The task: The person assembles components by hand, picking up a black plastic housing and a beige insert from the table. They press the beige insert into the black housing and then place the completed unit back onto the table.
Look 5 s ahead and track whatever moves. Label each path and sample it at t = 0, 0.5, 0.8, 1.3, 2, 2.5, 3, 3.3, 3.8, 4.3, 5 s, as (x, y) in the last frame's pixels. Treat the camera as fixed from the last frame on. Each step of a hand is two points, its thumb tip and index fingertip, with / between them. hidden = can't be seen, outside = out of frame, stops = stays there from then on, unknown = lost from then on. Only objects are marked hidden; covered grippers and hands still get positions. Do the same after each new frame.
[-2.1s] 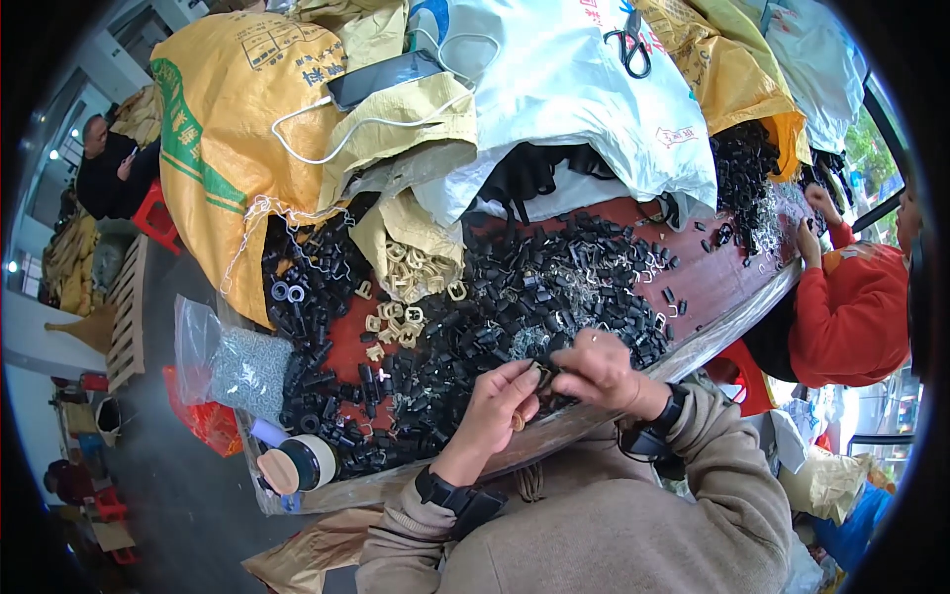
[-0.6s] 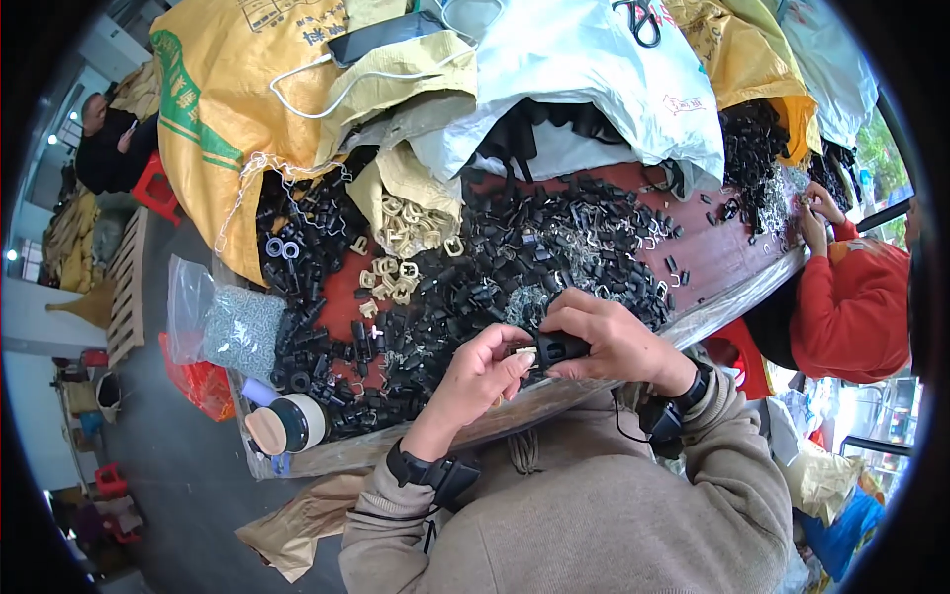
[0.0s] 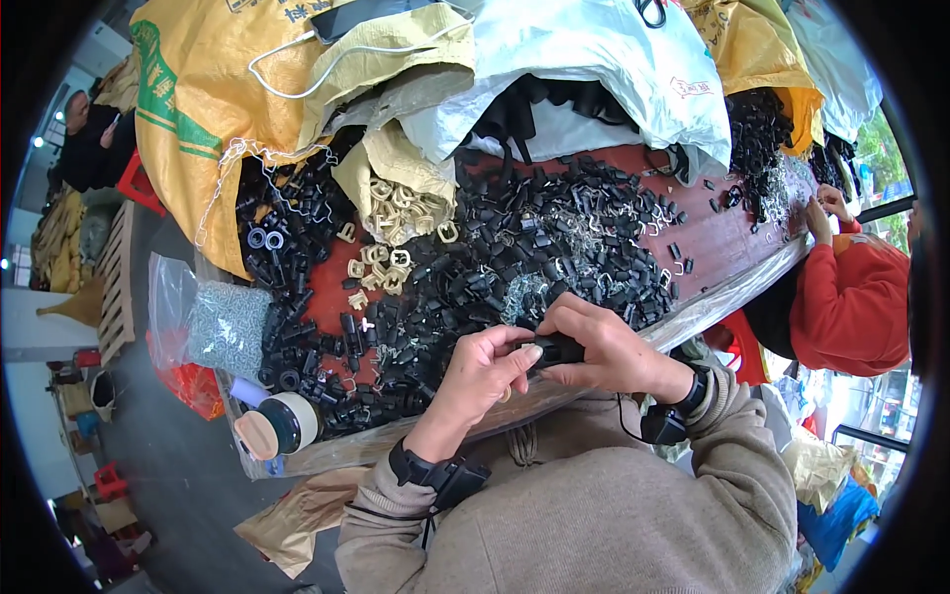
black plastic housing: (555, 350) (560, 356) (587, 379) (726, 352) hidden hidden hidden hidden hidden hidden hidden
black plastic housing: hidden hidden hidden hidden (353, 322) (460, 329) (504, 338) (528, 332) (544, 340) (544, 339) (552, 349)
beige plastic insert: hidden hidden hidden hidden hidden (451, 391) (487, 395) (508, 388) (519, 397) (518, 403) (511, 407)
left hand: (537, 350)/(539, 340) (534, 346)/(533, 321) (561, 362)/(551, 321) (397, 310)/(381, 288) (364, 332)/(343, 317) (438, 331)/(471, 318) (483, 333)/(516, 324) (508, 329)/(534, 323) (529, 346)/(542, 339) (536, 355)/(552, 347) (535, 358)/(546, 351)
right hand: (557, 374)/(550, 332) (555, 391)/(530, 320) (586, 430)/(537, 358) (725, 339)/(719, 331) (682, 371)/(675, 341) (581, 305)/(580, 295) (578, 294)/(578, 287) (572, 334)/(571, 327) (558, 356)/(557, 349) (555, 357)/(556, 351) (577, 391)/(558, 368)

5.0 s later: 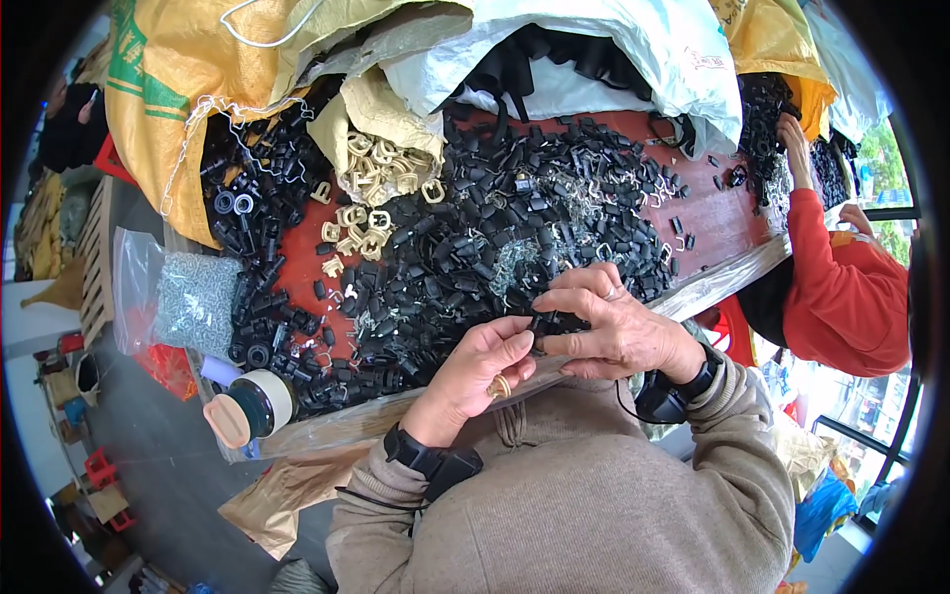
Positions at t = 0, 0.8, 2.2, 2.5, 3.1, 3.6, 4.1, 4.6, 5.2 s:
black plastic housing: (546, 324) (531, 305) (519, 291) (520, 293) (521, 309) (526, 309) (529, 317) (530, 322) (412, 271)
beige plastic insert: (500, 386) (497, 377) (495, 366) (495, 367) (489, 375) (492, 374) (496, 374) (497, 375) (431, 351)
small metal wire clip: hidden hidden (557, 272) (549, 287) (538, 315) (541, 313) hidden hidden hidden
left hand: (528, 334)/(538, 326) (514, 321)/(533, 308) (502, 305)/(524, 293) (505, 310)/(523, 299) (501, 328)/(526, 317) (508, 323)/(531, 319) (512, 318)/(527, 318) (517, 320)/(528, 324) (400, 289)/(433, 273)
right hand: (572, 371)/(552, 345) (583, 292)/(580, 258) (570, 272)/(569, 278) (554, 288)/(555, 291) (549, 315)/(547, 318) (547, 310)/(548, 313) (542, 315)/(551, 310) (540, 321)/(546, 314) (498, 348)/(490, 330)

